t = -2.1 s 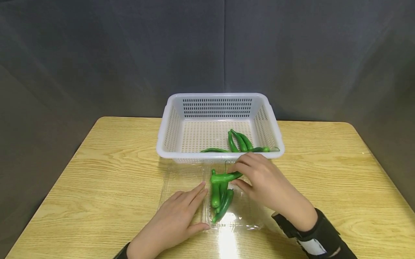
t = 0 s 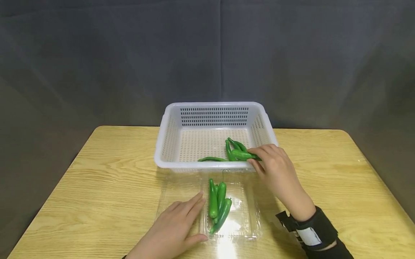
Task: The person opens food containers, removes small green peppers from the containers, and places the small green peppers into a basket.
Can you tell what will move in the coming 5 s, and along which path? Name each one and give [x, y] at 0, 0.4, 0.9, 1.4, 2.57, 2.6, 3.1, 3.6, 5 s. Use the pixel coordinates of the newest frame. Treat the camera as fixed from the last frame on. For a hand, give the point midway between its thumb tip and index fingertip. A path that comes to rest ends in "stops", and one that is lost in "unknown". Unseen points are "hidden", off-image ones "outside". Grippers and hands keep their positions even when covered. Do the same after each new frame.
right hand: [247, 154] [249, 153] [251, 152] [251, 151] [252, 151] [252, 151] [251, 152] [244, 157] [232, 185]

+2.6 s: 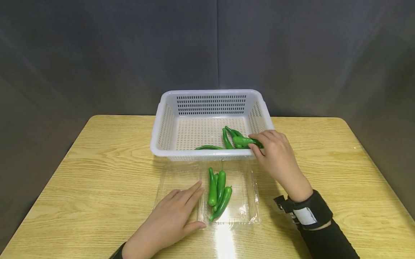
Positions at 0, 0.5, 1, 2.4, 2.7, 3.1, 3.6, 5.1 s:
small green pepper: [246, 142] [234, 145] stops
small green pepper: [220, 185] [220, 185] [220, 185] [220, 185] [220, 185] [221, 187] [221, 187] [227, 191]
right hand: [249, 140] [248, 141] [241, 147] [229, 174] [226, 179] [224, 180] [222, 180] [231, 177]

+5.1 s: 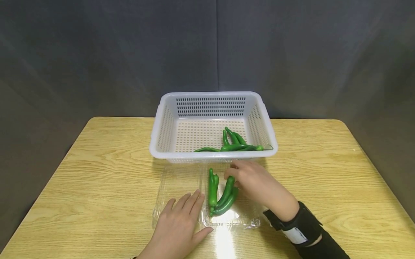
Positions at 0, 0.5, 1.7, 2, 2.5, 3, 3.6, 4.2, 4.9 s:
small green pepper: [226, 194] [227, 192] [236, 199] [231, 191] [227, 180] [225, 168] [231, 152] [240, 146] [243, 146]
right hand: [231, 179] [233, 179] [240, 186] [239, 182] [236, 174] [236, 163] [242, 150] [248, 142] [251, 140]

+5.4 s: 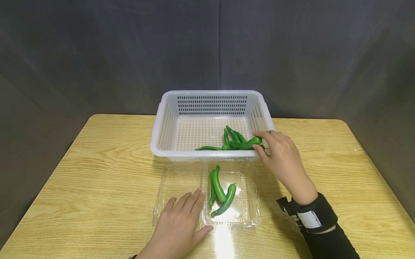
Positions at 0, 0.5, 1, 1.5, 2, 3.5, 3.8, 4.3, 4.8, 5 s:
small green pepper: [246, 145] [247, 145] [248, 146] [247, 146] [221, 145] stops
right hand: [253, 140] [253, 140] [253, 140] [256, 137] [253, 139] [230, 166] [226, 172] [227, 180] [227, 186] [228, 188]

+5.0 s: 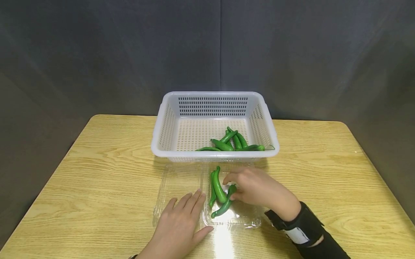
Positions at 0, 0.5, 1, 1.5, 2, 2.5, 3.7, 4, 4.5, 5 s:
small green pepper: [227, 204] [227, 204] [228, 204] [228, 204] [227, 205] [227, 205] [231, 204] [232, 203] [233, 198] [233, 192]
right hand: [228, 189] [230, 192] [230, 193] [230, 195] [230, 197] [230, 198] [234, 195] [235, 195] [237, 192] [236, 189]

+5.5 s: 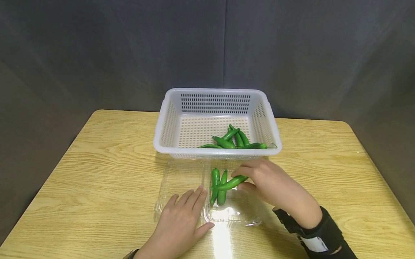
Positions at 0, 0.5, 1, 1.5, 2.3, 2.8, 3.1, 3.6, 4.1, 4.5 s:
small green pepper: [231, 183] [226, 172] [229, 161] [233, 154] [240, 148] [244, 146] [246, 144] [252, 145] stops
right hand: [236, 181] [231, 170] [235, 159] [238, 153] [243, 147] [247, 145] [249, 143] [250, 142] [250, 142] [244, 145]

